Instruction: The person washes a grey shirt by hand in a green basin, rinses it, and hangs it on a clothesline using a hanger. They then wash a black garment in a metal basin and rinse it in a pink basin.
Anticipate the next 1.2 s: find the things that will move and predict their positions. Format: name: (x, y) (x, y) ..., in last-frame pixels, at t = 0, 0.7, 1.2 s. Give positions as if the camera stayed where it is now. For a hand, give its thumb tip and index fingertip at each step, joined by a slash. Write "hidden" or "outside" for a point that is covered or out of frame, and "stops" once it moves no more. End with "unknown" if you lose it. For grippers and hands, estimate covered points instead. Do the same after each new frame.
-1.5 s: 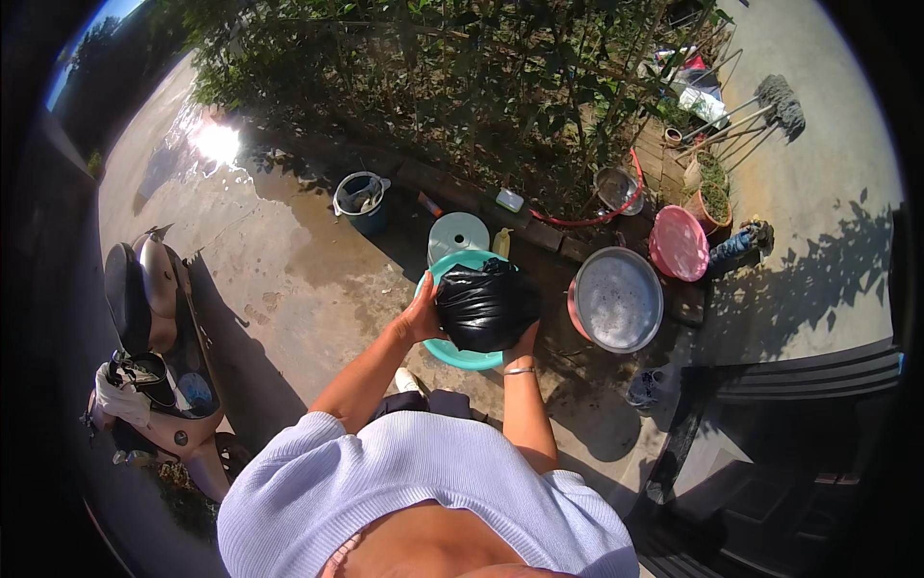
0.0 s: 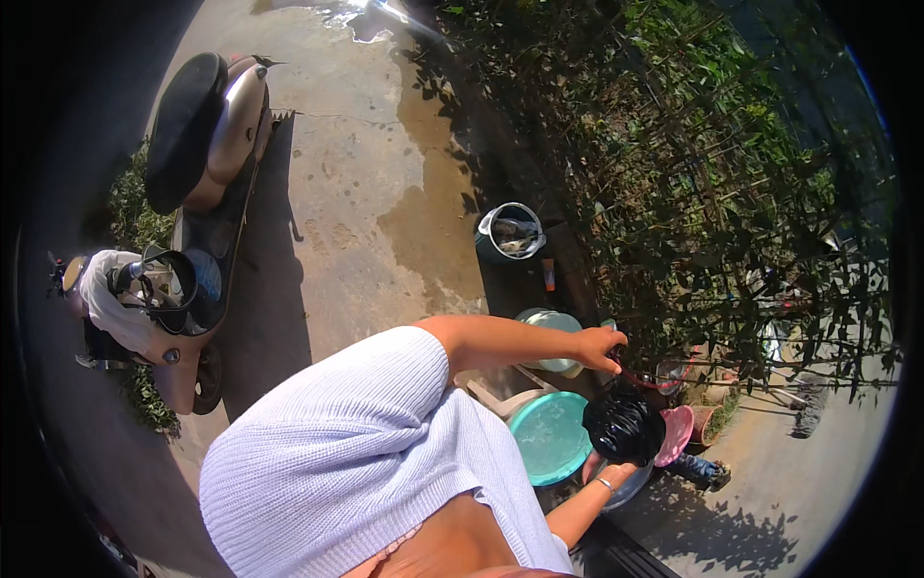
black plastic bag bundle: (624, 425) (535, 160) (478, 37)
left hand: (615, 371)/(620, 347) (262, 37)/(262, 38) outside
right hand: (634, 440)/(631, 432) (557, 162)/(555, 168) (493, 31)/(490, 42)

